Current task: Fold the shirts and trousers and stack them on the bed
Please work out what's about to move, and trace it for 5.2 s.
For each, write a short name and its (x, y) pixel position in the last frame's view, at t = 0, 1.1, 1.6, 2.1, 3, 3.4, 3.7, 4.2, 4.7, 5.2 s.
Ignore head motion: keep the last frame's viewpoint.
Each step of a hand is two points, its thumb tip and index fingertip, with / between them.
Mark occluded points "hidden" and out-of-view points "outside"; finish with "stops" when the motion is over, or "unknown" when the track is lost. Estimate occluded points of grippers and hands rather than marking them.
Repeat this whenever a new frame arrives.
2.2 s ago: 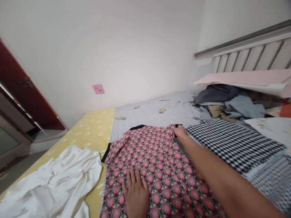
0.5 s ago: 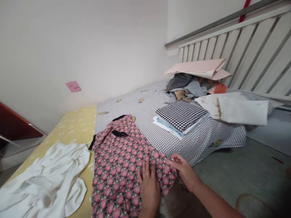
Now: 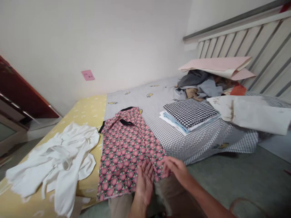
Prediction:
pink floral shirt with black trim: (127, 154) (129, 152) (126, 151) (126, 143) (129, 133) (127, 133) (124, 133) (124, 133) (126, 138) (128, 136)
left hand: (139, 163)/(148, 159) (154, 167)/(151, 175) unknown
right hand: (166, 160)/(161, 162) (164, 165)/(169, 170) (143, 131)/(141, 126) (135, 135)/(134, 129) (138, 110)/(139, 113) unknown

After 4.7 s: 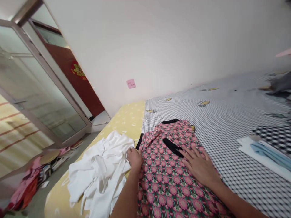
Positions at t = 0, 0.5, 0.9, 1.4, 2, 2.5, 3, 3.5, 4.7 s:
pink floral shirt with black trim: (170, 167) (172, 163) (181, 165) (189, 183) (188, 194) (187, 187) (187, 181) (187, 176) (187, 176)
left hand: (139, 148)/(135, 148) (137, 140)/(137, 143) (177, 146)/(179, 142) (163, 176)/(169, 168) outside unknown
right hand: (182, 160)/(178, 150) (181, 159)/(177, 149) (182, 159)/(178, 150) (183, 159)/(179, 149) (184, 159)/(181, 150) (183, 159)/(179, 149) (183, 157)/(182, 145) (185, 151)/(182, 147) (162, 135)/(159, 127)

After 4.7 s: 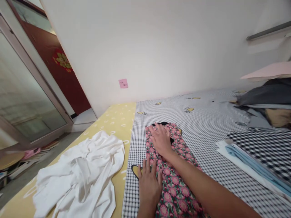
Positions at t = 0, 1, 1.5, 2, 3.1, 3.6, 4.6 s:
pink floral shirt with black trim: (170, 173) (170, 173) (178, 182) (178, 195) outside outside outside
left hand: (159, 171)/(156, 160) (161, 217)/(156, 194) outside unknown
right hand: (154, 136)/(151, 128) outside outside outside outside outside unknown

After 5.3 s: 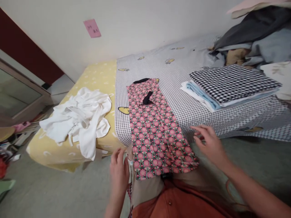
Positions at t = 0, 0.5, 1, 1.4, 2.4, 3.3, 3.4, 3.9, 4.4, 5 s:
pink floral shirt with black trim: (154, 127) (154, 127) (152, 123) (147, 111) stops
left hand: (126, 158)/(128, 149) (142, 163)/(151, 157) (147, 145)/(150, 146) (136, 117)/(138, 118) (129, 115)/(135, 116) (135, 139)/(135, 136) (136, 136)/(138, 136) (134, 130)/(136, 139) (123, 128)/(124, 128) (146, 117)/(145, 108)
right hand: (193, 136)/(188, 129) (181, 148)/(170, 149) (172, 133)/(168, 133) (164, 111)/(162, 110) (145, 120)/(140, 116) (145, 120)/(141, 116) (145, 120)/(141, 116) (145, 120)/(140, 116) (144, 120)/(139, 114) (154, 102)/(151, 96)

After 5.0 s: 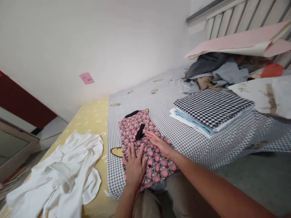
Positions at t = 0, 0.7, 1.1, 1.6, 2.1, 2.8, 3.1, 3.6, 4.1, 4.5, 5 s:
left hand: (144, 157)/(141, 145) (143, 155)/(142, 145) (143, 154)/(141, 145) (143, 153)/(140, 144) (145, 156)/(142, 146) (147, 156)/(143, 146) (123, 160)/(125, 148) (124, 185)/(131, 169) (124, 182)/(133, 162) (128, 179)/(133, 160) (124, 183)/(131, 169)
right hand: (149, 140)/(144, 132) (185, 145)/(182, 147) (185, 160)/(180, 161) (175, 166)/(177, 170) (187, 155)/(185, 154) (151, 156)/(147, 147) (164, 147)/(156, 139) (184, 157)/(166, 151) (174, 158)/(162, 150) (169, 152)/(160, 144) (174, 162)/(167, 155)

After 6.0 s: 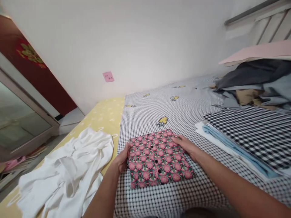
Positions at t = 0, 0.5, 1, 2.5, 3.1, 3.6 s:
left hand: (129, 142)/(139, 146) (137, 159)/(131, 151) unknown
right hand: (171, 138)/(172, 138) (177, 143)/(177, 138) (180, 144)/(179, 144) (158, 153)/(155, 144) (183, 143)/(181, 138) (183, 146)/(182, 143)

